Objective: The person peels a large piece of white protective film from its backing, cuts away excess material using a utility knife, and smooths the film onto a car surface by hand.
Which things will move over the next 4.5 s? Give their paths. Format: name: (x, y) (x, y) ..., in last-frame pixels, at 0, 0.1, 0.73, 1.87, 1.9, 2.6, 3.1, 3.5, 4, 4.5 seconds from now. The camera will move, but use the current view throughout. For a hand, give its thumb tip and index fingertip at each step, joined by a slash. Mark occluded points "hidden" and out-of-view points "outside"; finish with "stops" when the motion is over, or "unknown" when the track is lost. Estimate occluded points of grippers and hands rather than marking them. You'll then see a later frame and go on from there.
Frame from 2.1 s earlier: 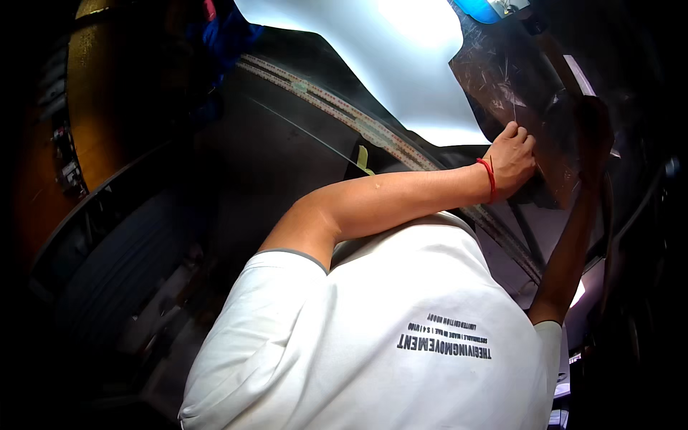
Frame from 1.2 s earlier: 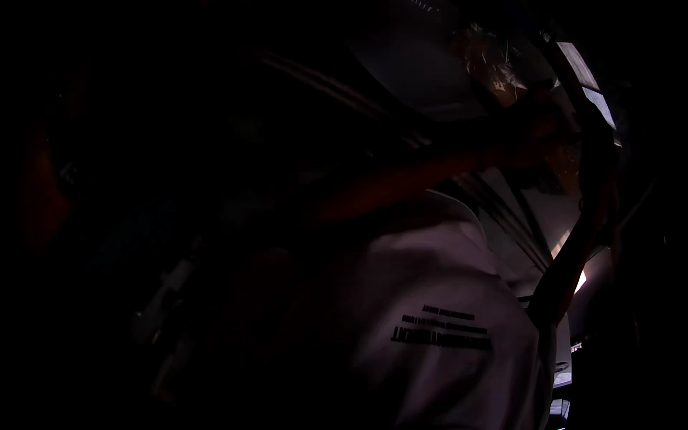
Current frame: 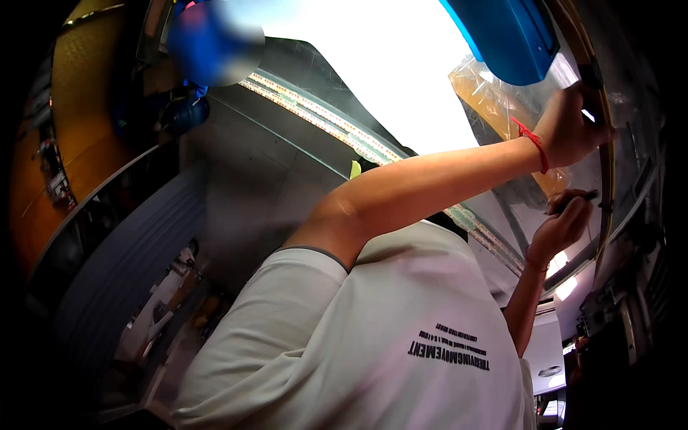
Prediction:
blue swing-arm desk lamp: (505, 38) (503, 30) (530, 8) (510, 51) (512, 52) (506, 63) (505, 61) (514, 61) (522, 78) (521, 68)
red and black utility knife: (576, 200) (558, 181) hidden (558, 194) (557, 193) (540, 201) (546, 200) (549, 200) (550, 194) (549, 200)
left hand: (612, 138)/(602, 120) (608, 125)/(597, 108) (615, 120)/(598, 74) (600, 133)/(587, 106) (600, 134)/(587, 107) (599, 139)/(585, 112) (595, 134)/(582, 107) (599, 130)/(585, 109) (609, 125)/(595, 122) (600, 136)/(588, 118)
right hand: (579, 195)/(569, 193) (551, 180)/(547, 179) (549, 152)/(556, 142) (570, 209)/(564, 195) (570, 211)/(564, 195) (548, 196)/(538, 186) (554, 195)/(542, 193) (557, 198)/(546, 191) stops

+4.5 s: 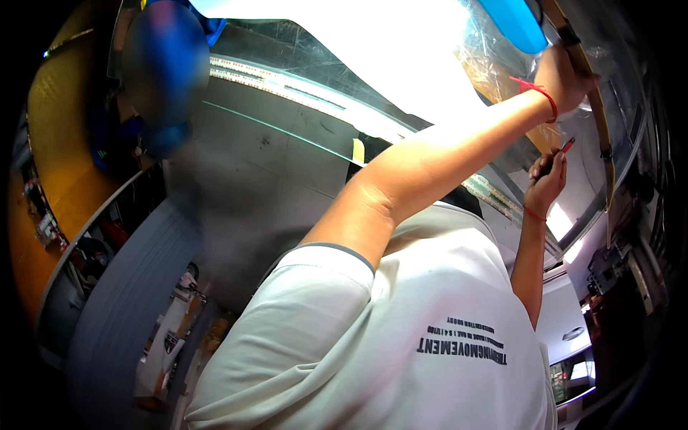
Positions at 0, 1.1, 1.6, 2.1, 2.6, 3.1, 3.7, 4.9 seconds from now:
blue swing-arm desk lamp: (514, 24) (516, 27) (525, 20) outside outside outside outside outside
red and black utility knife: (556, 157) (559, 161) (561, 162) (558, 163) (558, 162) (556, 162) (560, 148) (463, 3)
left hand: (596, 84)/(581, 69) (591, 90)/(570, 59) (589, 75)/(571, 56) (580, 53)/(559, 27) (573, 31)/(558, 23) (560, 29)/(549, 25) (550, 19)/(542, 21) (593, 43)/(592, 46)
right hand: (561, 153)/(552, 147) (567, 154)/(555, 156) (567, 156)/(556, 158) (565, 156)/(555, 158) (564, 154)/(554, 158) (563, 154)/(551, 159) (566, 143)/(554, 138) (456, 16)/(461, 19)

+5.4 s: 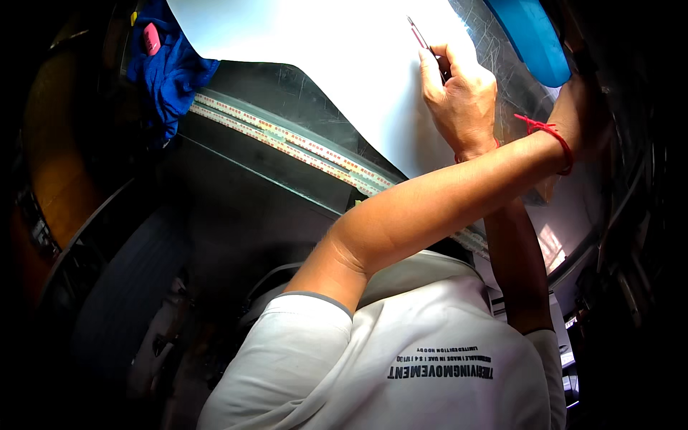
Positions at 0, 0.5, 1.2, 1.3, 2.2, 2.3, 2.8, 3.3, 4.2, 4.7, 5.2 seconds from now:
blue swing-arm desk lamp: (532, 40) (517, 33) (480, 29) (476, 28) (502, 21) stops
red and black utility knife: (424, 43) (422, 38) (430, 47) (427, 45) (433, 49) (435, 46) (429, 41) (432, 44) (439, 56) (439, 56) (428, 133)
large white film sheet: (360, 59) (360, 59) (360, 59) (360, 59) (362, 71) (366, 70) (365, 66) (374, 70) (376, 74) (382, 68) (388, 62)
left hand: (600, 116)/(597, 103) (590, 103)/(588, 101) (573, 85)/(572, 96) (574, 84)/(571, 94) outside outside outside outside outside outside outside
right hand: (429, 54)/(437, 54) (424, 46)/(433, 46) (427, 50)/(430, 50) (426, 53)/(429, 51) (432, 64)/(436, 62) (436, 60)/(439, 59) (429, 49)/(434, 50) (430, 49)/(434, 50) (438, 61)/(442, 68) (441, 72)/(445, 72) (429, 145)/(433, 133)

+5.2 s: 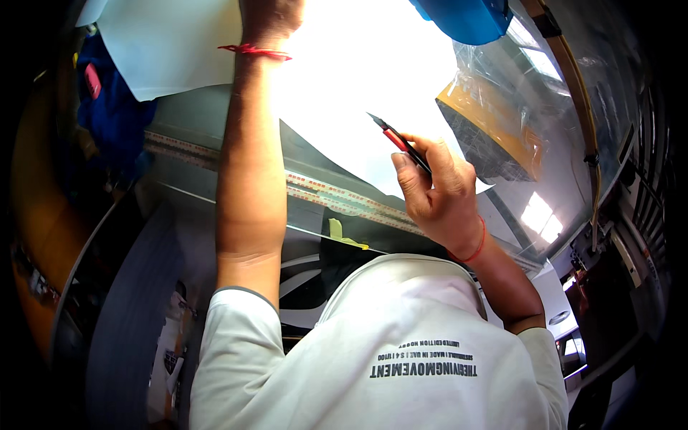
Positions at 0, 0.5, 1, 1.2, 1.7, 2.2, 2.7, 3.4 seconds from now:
red and black utility knife: (399, 142) (425, 71) (395, 30) (386, 21) (386, 19) (376, 14) (393, 33) (400, 45)
large white film sheet: (339, 70) (351, 79) stops
right hand: (401, 156)/(405, 141) (429, 90)/(432, 88) (396, 41)/(390, 18) (388, 31)/(383, 14) (387, 27)/(386, 15) (381, 29)/(378, 15) (397, 47)/(394, 38) (405, 57)/(397, 42)

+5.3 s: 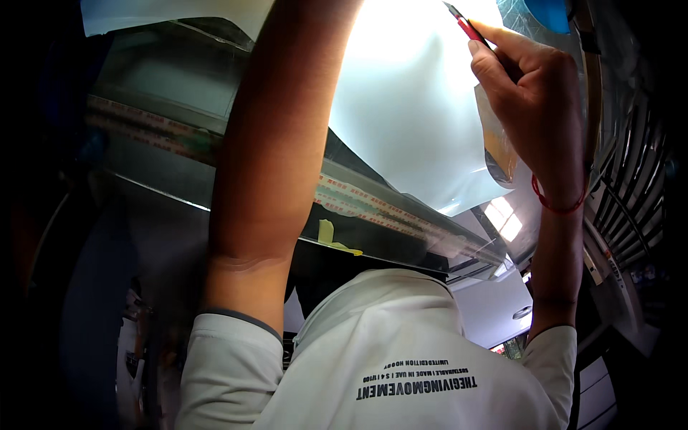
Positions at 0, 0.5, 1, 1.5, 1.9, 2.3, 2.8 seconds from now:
red and black utility knife: (473, 33) (469, 45) (465, 56) (443, 56) (441, 55) (447, 58) (450, 56)
large white film sheet: hidden (411, 79) (408, 79) (433, 41) (438, 38) (422, 44) (455, 43)
right hand: (482, 53)/(478, 28) (474, 54)/(472, 70) (462, 73)/(466, 84) (448, 91)/(449, 65) (446, 97)/(446, 60) (452, 91)/(451, 59) (459, 86)/(459, 65)

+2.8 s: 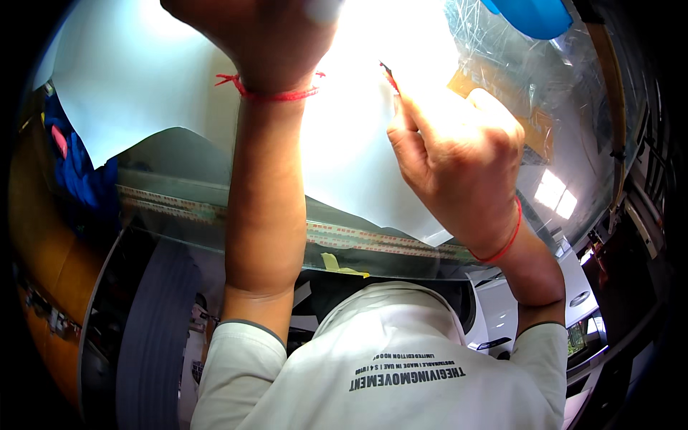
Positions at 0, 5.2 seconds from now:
red and black utility knife: (391, 80) (452, 128)
right hand: (413, 111)/(403, 88) (457, 141)/(446, 117)

